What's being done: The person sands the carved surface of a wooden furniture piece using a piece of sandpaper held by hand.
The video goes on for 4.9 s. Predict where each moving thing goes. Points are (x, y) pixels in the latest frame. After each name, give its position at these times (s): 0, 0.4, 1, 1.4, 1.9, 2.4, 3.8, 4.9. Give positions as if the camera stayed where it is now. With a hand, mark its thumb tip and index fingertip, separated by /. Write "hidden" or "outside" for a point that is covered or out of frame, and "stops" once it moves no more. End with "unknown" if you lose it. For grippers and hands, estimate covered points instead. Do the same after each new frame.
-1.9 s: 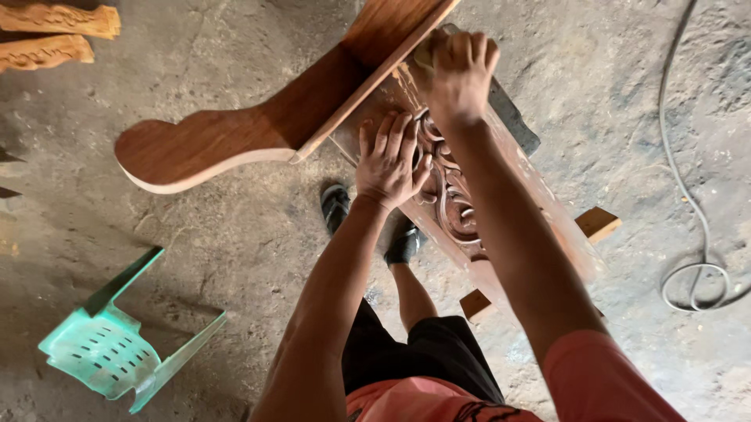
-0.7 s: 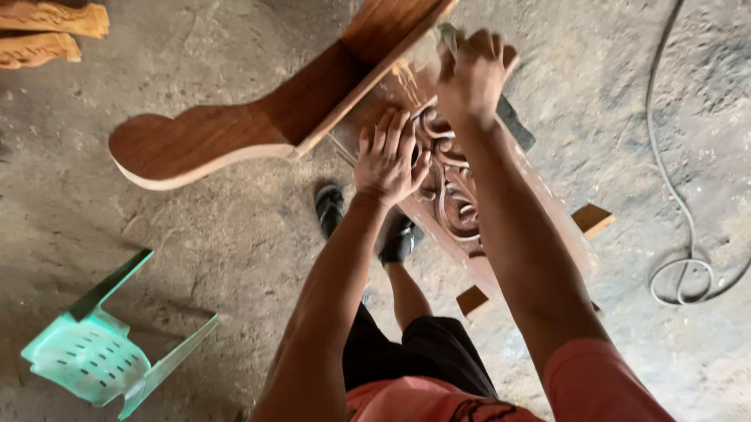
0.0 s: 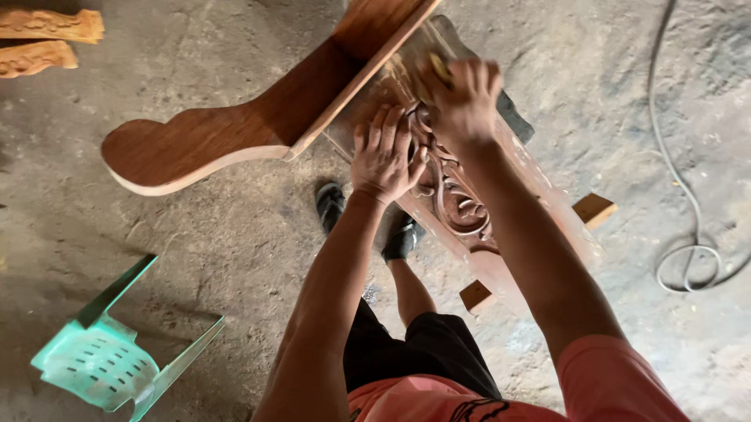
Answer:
folded piece of sandpaper: (441, 69) (480, 115) (470, 95) (444, 65) (554, 261) (501, 264) (505, 167) (503, 185)
left hand: (424, 152)/(407, 114) (421, 152)/(402, 117) (423, 149)/(401, 113) (420, 145)/(399, 110) (416, 147)/(401, 115) (506, 270)/(501, 254) (499, 181)/(500, 176) (497, 198)/(508, 186)
right hand: (440, 93)/(422, 73) (470, 120)/(471, 104) (445, 108)/(456, 91) (455, 74)/(437, 62) (549, 260)/(556, 252) (520, 277)/(505, 280) (491, 262)/(526, 272) (495, 258)/(530, 265)

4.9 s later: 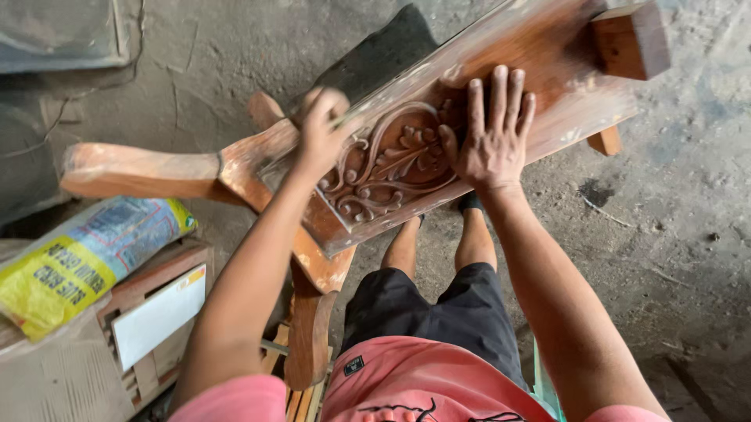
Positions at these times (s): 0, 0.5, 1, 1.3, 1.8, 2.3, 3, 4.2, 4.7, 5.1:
folded piece of sandpaper: (338, 120) (326, 136) (358, 106) (343, 110) (340, 117) (347, 135) (428, 69) (434, 74) (417, 103) (440, 78)
left hand: (357, 121)/(339, 115) (350, 127)/(331, 130) (372, 104)/(357, 116) (361, 112)/(345, 119) (350, 138)/(342, 117) (348, 150)/(357, 133) (420, 87)/(430, 59) (431, 90)/(442, 62) (411, 121)/(426, 99) (435, 94)/(438, 74)
right hand: (443, 122)/(477, 74) (449, 124)/(484, 75) (443, 129)/(476, 80) (444, 129)/(478, 81) (445, 127)/(478, 81) (452, 130)/(488, 82) (451, 131)/(484, 83) (454, 135)/(487, 86) (454, 130)/(493, 81) (450, 120)/(483, 76)

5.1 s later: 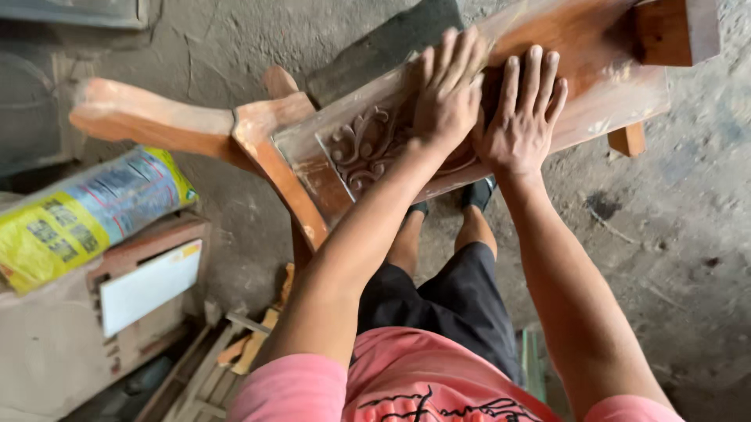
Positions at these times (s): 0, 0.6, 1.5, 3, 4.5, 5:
folded piece of sandpaper: (472, 64) (367, 240) (402, 275) (413, 301) (460, 133) (401, 135)
left hand: (464, 80)/(470, 60) (351, 231)/(352, 228) (384, 262)/(380, 249) (383, 316)/(366, 293) (386, 178)/(367, 180) (374, 181)/(354, 191)
right hand: (475, 107)/(515, 65) (476, 139)/(501, 104) (410, 258)/(413, 251) (445, 295)/(452, 287) (456, 121)/(457, 123) (392, 139)/(398, 138)

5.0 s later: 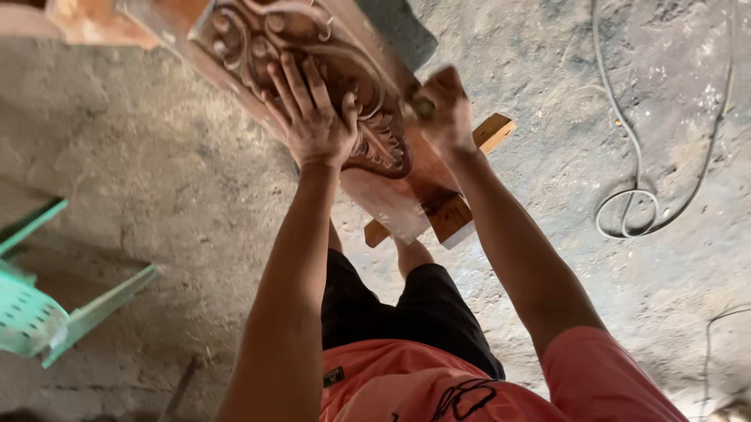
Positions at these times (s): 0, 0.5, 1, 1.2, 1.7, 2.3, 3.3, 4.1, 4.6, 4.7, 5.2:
folded piece of sandpaper: (421, 107) (444, 124) (444, 103) (443, 115) (430, 106) (434, 115) (483, 153) (484, 139) (454, 111) (470, 139) (499, 164)
left hand: (347, 93)/(303, 57) (350, 86)/(308, 54) (353, 85)/(311, 52) (351, 87)/(309, 54) (352, 87)/(309, 55) (347, 84)/(304, 51) (347, 77)/(301, 43) (347, 77)/(301, 42) (350, 82)/(303, 47) stops
right hand: (408, 94)/(416, 104) (426, 118)/(440, 126) (430, 94)/(446, 102) (420, 108)/(441, 112) (420, 105)/(434, 104) (421, 113)/(425, 114) (466, 155)/(484, 158) (467, 135)/(488, 144) (446, 117)/(465, 124) (455, 143)/(482, 148) (481, 160)/(494, 164)

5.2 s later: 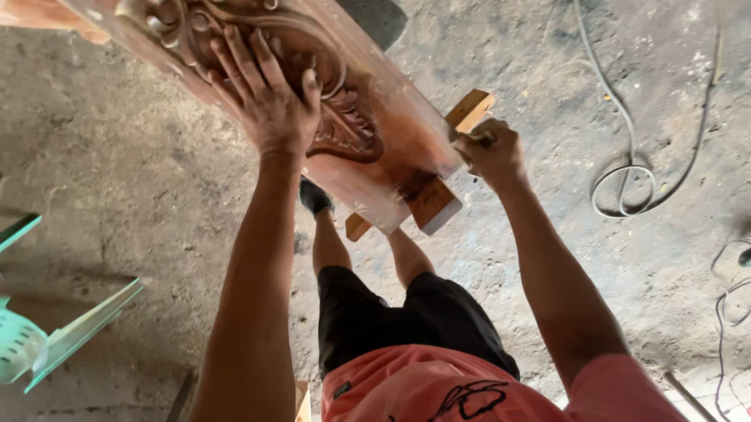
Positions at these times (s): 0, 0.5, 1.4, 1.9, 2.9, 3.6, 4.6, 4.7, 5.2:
folded piece of sandpaper: (472, 140) (493, 162) (495, 131) (457, 140) (453, 152) (395, 85) outside outside (370, 71)
left hand: (306, 66)/(250, 31) (303, 56)/(247, 23) (303, 56)/(245, 23) (305, 55)/(247, 22) (304, 55)/(247, 21) (303, 56)/(248, 22) (300, 56)/(244, 17) (297, 53)/(237, 12) (274, 59)/(230, 2)
right hand: (452, 137)/(467, 141) (482, 159)/(501, 158) (480, 138)/(506, 109) (453, 151)/(451, 122) (465, 151)/(454, 138) (398, 119)/(374, 96) outside outside (354, 81)/(355, 55)

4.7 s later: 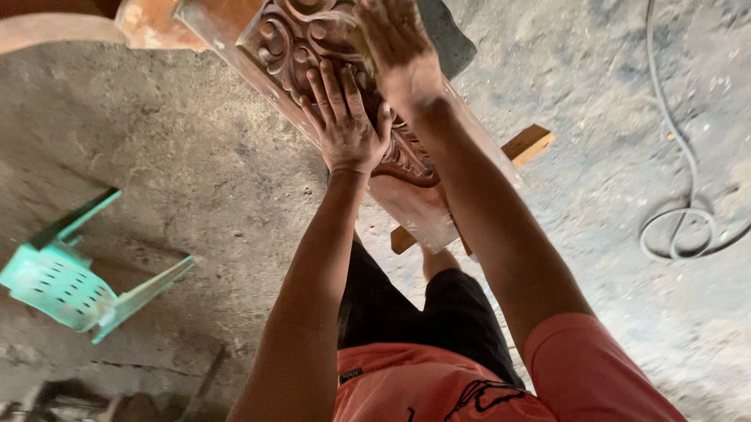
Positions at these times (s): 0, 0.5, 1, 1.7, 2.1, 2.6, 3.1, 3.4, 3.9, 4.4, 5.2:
folded piece of sandpaper: (373, 41) (445, 120) (372, 131) (430, 168) (381, 128) (413, 154) (406, 111) (398, 114) (452, 145) (393, 111) (442, 167)
left hand: (384, 101)/(341, 65) (363, 103)/(337, 58) (340, 45)/outside (357, 32)/outside (359, 31)/outside (356, 31)/outside (362, 26)/outside (360, 29)/outside (361, 29)/outside (363, 28)/outside (365, 32)/outside
right hand: (368, 30)/(361, 11) (429, 127)/(434, 106) (356, 149)/(365, 123) (419, 178)/(432, 156) (378, 149)/(392, 128) (398, 153)/(410, 135) (404, 129)/(409, 105) (406, 126)/(410, 109) (443, 142)/(453, 129) (405, 124)/(394, 123) (434, 172)/(439, 165)

